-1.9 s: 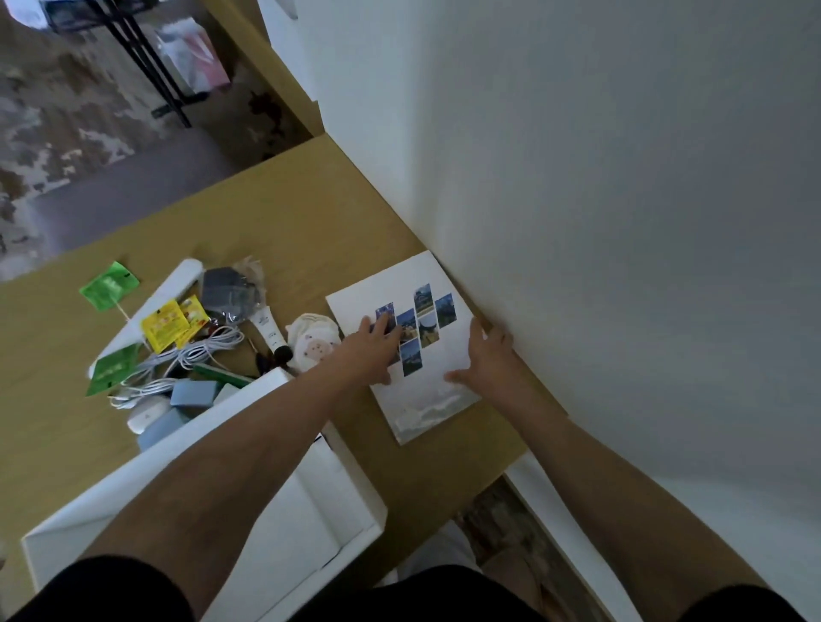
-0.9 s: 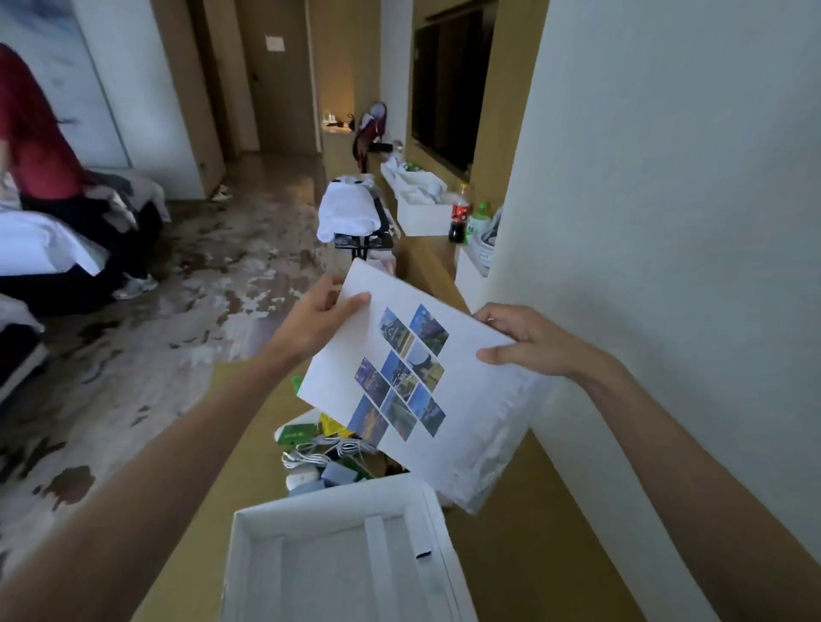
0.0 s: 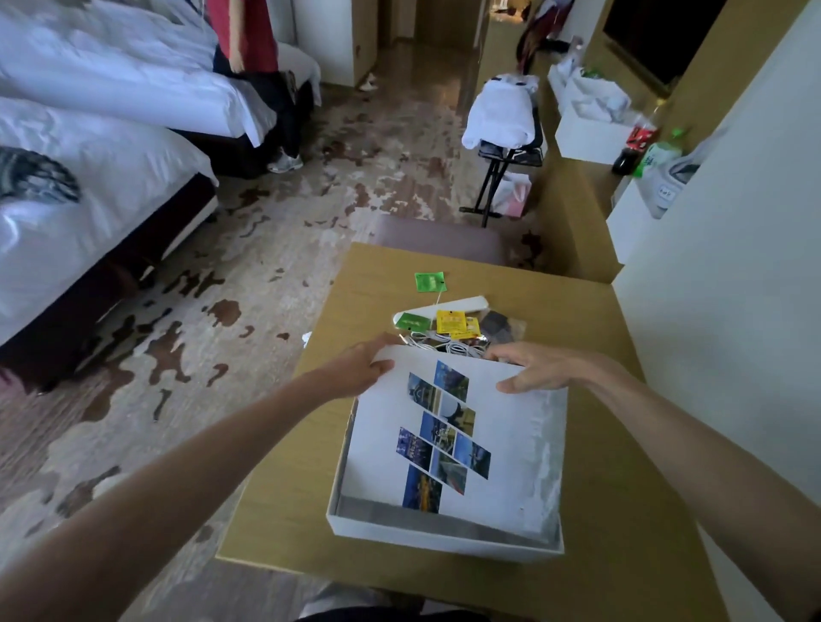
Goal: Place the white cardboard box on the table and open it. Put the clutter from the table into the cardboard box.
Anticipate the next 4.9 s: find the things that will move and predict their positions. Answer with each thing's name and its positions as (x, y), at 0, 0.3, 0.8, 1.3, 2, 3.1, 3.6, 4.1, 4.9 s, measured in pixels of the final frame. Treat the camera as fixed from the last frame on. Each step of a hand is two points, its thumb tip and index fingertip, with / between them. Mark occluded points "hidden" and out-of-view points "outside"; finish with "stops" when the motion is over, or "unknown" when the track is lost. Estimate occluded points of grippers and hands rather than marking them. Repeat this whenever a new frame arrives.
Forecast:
white booklet with photo collage: (452, 442) (447, 463) (445, 461) (440, 469) (438, 476) stops
small light blue box: (445, 369) (445, 369) (445, 369) (445, 369) (445, 369) (445, 369) (453, 376) (448, 359) (407, 387)
small white box: (468, 387) (468, 387) (468, 387) (468, 387) (468, 387) (468, 387) (468, 387) (467, 391) (460, 341)
left hand: (389, 361)/(400, 344) (385, 390)/(394, 374) (395, 379)/(393, 372) (396, 395)/(393, 382) (386, 412)/(395, 397) (452, 349)/(458, 350) (446, 379)/(454, 359) (452, 367)/(453, 345) (412, 379)/(401, 375)
right hand: (494, 386)/(481, 363) (482, 410)/(472, 378) (484, 407)/(489, 408) (478, 421)/(477, 413) (479, 426)/(469, 404) (524, 350)/(515, 350) (502, 383)/(501, 372) (466, 382)/(478, 381) (456, 337)/(475, 343)

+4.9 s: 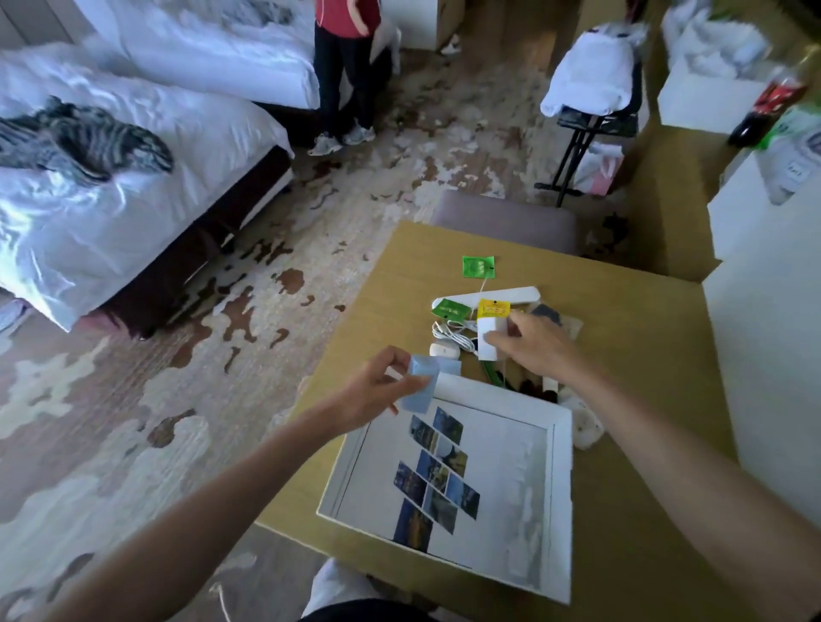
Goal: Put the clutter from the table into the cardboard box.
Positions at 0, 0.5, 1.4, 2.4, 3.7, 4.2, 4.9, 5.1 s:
small light blue box: (418, 383) (406, 463) (368, 508) (360, 510) stops
small white box: (489, 339) (473, 458) (412, 524) (404, 527) stops
small light blue box: (448, 365) (448, 365) (448, 365) (448, 365) (471, 348) (485, 343) (462, 516) (453, 535)
white earbud case: (444, 349) (444, 349) (444, 349) (444, 349) (445, 350) (444, 332) (408, 454) (410, 463)
left hand: (423, 376)/(414, 370) (410, 473)/(418, 440) (369, 510)/(378, 488) (405, 387)/(427, 389) (441, 360)/(447, 338) (445, 346)/(437, 330) (415, 475)/(414, 435) (418, 483)/(416, 446)
right hand: (484, 334)/(508, 342) (462, 482)/(485, 460) (397, 531)/(411, 516) (458, 409)/(460, 413) (466, 362)/(480, 348) (483, 363)/(500, 346) (465, 545)/(469, 505) (460, 556)/(461, 523)

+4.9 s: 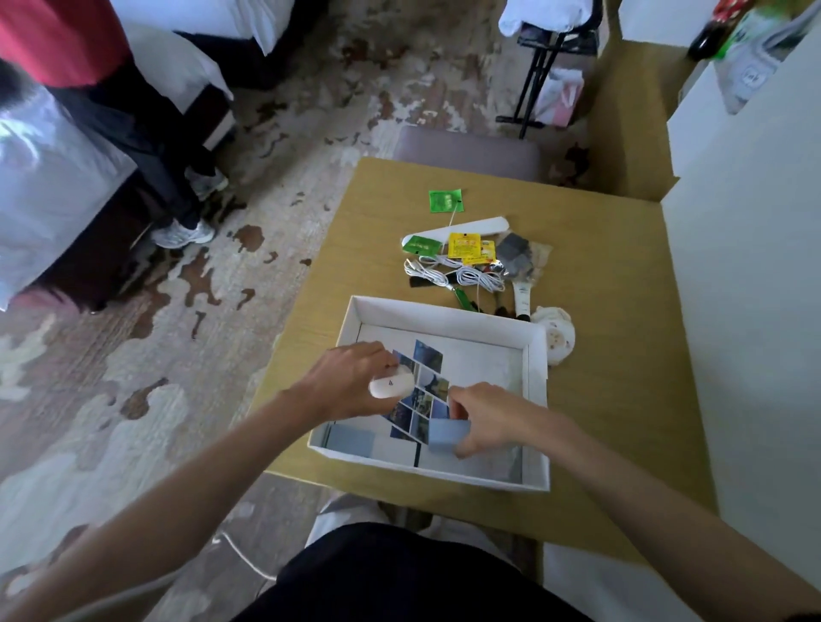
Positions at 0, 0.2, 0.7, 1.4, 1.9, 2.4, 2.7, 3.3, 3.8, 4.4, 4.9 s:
small light blue box: (448, 433) (440, 451) (436, 456) stops
white earbud case: (391, 383) (394, 392) (397, 393) hidden hidden (375, 342) stops
green pen: (463, 299) (463, 299) (463, 299) (463, 299) (465, 301) (467, 303) (471, 317) (470, 255) (434, 355) (447, 395) (447, 395)
green tea bag packet: (422, 245) (422, 245) (422, 245) (422, 245) (422, 245) (422, 245) (422, 246) (419, 220) (382, 320) (438, 372) (485, 432)
left hand: (400, 401)/(396, 365) (404, 408)/(399, 375) (401, 407)/(402, 379) (391, 354)/(402, 330) (391, 315)/(396, 298) (395, 265)/(404, 265) (401, 257)/(415, 239) (396, 219)/(406, 212) (370, 313)/(373, 300) (421, 370)/(424, 367) (437, 407)/(443, 390)
right hand: (453, 457)/(454, 422) (449, 468)/(448, 440) (429, 460)/(432, 445) (445, 359)/(442, 358) (466, 303)/(458, 292) (464, 294)/(464, 295) (461, 303)/(466, 298) (465, 247)/(467, 245) (436, 366)/(425, 350) (471, 343)/(454, 341) (498, 422)/(484, 417)

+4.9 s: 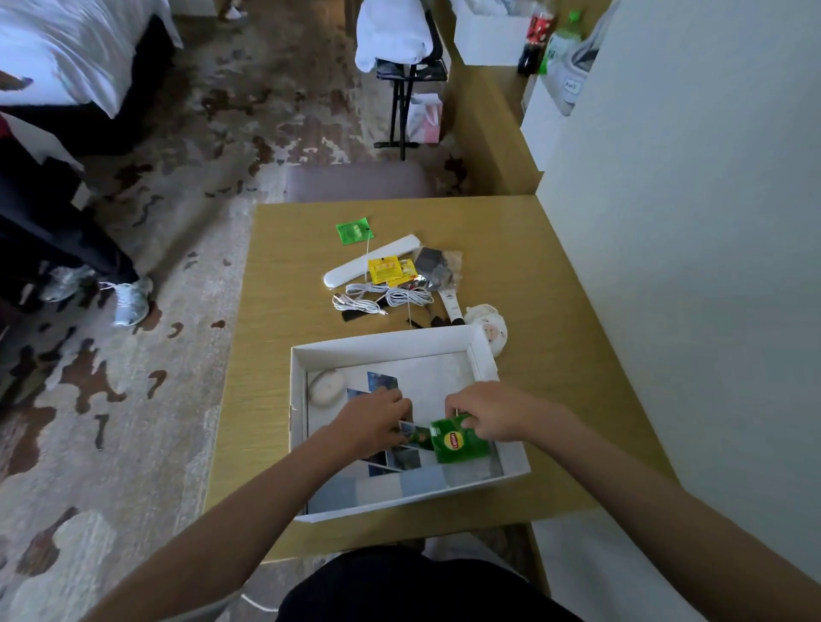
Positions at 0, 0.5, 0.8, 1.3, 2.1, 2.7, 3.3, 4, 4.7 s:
green tea bag packet: (458, 439) (474, 463) (471, 463) (471, 463) (471, 463) (471, 463) (471, 463) (471, 463) hidden
yellow tea bag packet: (384, 269) (384, 269) (384, 269) (384, 269) (387, 267) (388, 249) (399, 322) (469, 428) (470, 463)
yellow tea bag packet: (405, 272) (405, 272) (405, 272) (405, 272) (407, 268) (426, 260) (412, 324) (471, 426) (470, 461)
left hand: (407, 431)/(407, 412) (397, 420)/(400, 401) (403, 399)/(397, 391) (378, 327)/(379, 331) (381, 285)/(383, 261) (374, 248)/(376, 250) (384, 315)/(394, 314) (423, 407)/(425, 409) (396, 398)/(403, 394)
right hand: (467, 425)/(454, 425) (468, 432)/(471, 429) (466, 451)/(455, 437) (431, 306)/(440, 316) (419, 275)/(421, 276) (447, 262)/(447, 260) (435, 310)/(431, 308) (466, 405)/(454, 405) (461, 444)/(467, 434)

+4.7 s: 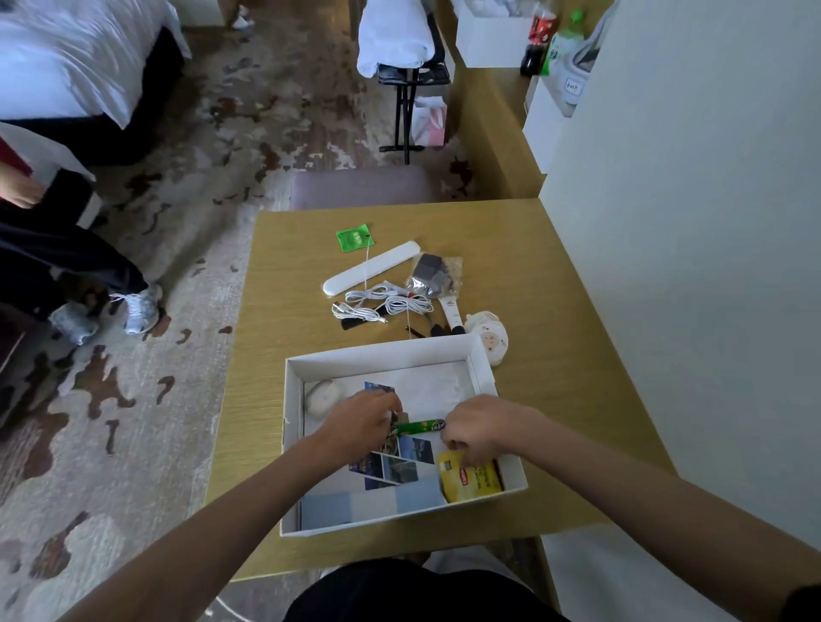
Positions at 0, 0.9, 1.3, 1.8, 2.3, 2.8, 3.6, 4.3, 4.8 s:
coiled white cable: (357, 312) (360, 307) (366, 319) (378, 313) (321, 283) (306, 363) (365, 390) (385, 411) (385, 411)
coiled white cable: (408, 304) (397, 303) (398, 305) (416, 292) (402, 301) (394, 392) (385, 387) stops
left hand: (391, 410)/(399, 405) (339, 315)/(345, 306) (344, 315)/(354, 302) (357, 315)/(356, 301) (315, 308)/(308, 300) (286, 387)/(291, 378) (361, 384)/(365, 365) (370, 368)/(375, 367) (322, 299)/(333, 298)
right hand: (458, 457)/(465, 446) (401, 307)/(403, 290) (404, 302)/(404, 300) (421, 291)/(422, 291) (398, 293)/(388, 295) (384, 384)/(378, 394) (436, 339)/(435, 344) (429, 326)/(423, 327) (387, 296)/(385, 293)

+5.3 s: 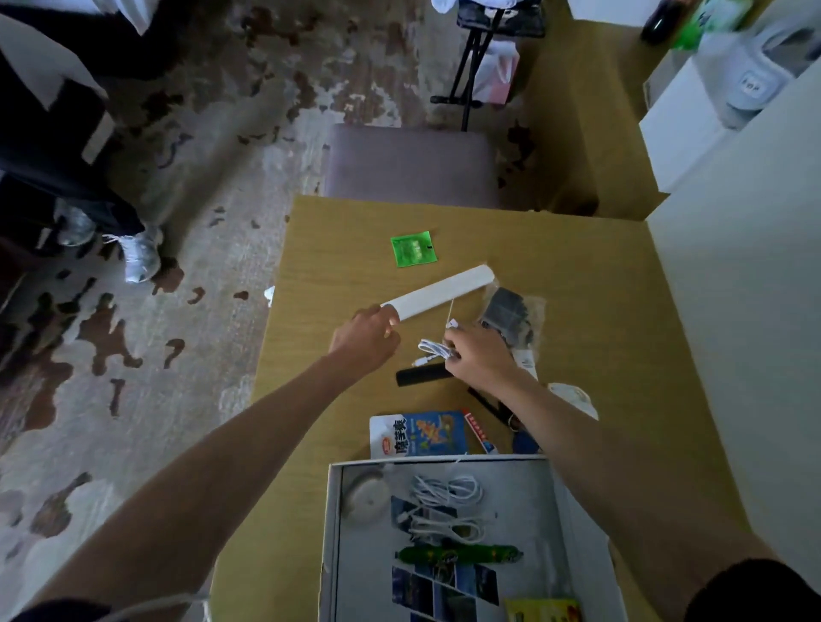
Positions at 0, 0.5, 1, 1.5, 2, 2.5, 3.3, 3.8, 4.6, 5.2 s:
green tea bag packet: (413, 249) (413, 249) (414, 275) (421, 319) (390, 501) (370, 529) (515, 593) outside stops
coiled white cable: (439, 349) (482, 295) (488, 306) (511, 333) (472, 523) (452, 511) (462, 514) stops
left hand: (392, 331)/(396, 320) (415, 285)/(418, 260) (409, 281)/(400, 251) (419, 318)/(417, 316) (388, 509)/(384, 504) (364, 537)/(365, 521) (521, 598)/(512, 571) (512, 601)/(531, 556) (441, 421)/(451, 418) (438, 376)/(431, 362)
right hand: (452, 354)/(453, 352) (478, 306)/(479, 307) (484, 316)/(486, 309) (501, 354)/(505, 347) (482, 557)/(482, 522) (468, 538)/(458, 517) (548, 601)/(531, 566) (569, 604)/(554, 583) (534, 409)/(523, 398) (509, 399)/(503, 382)

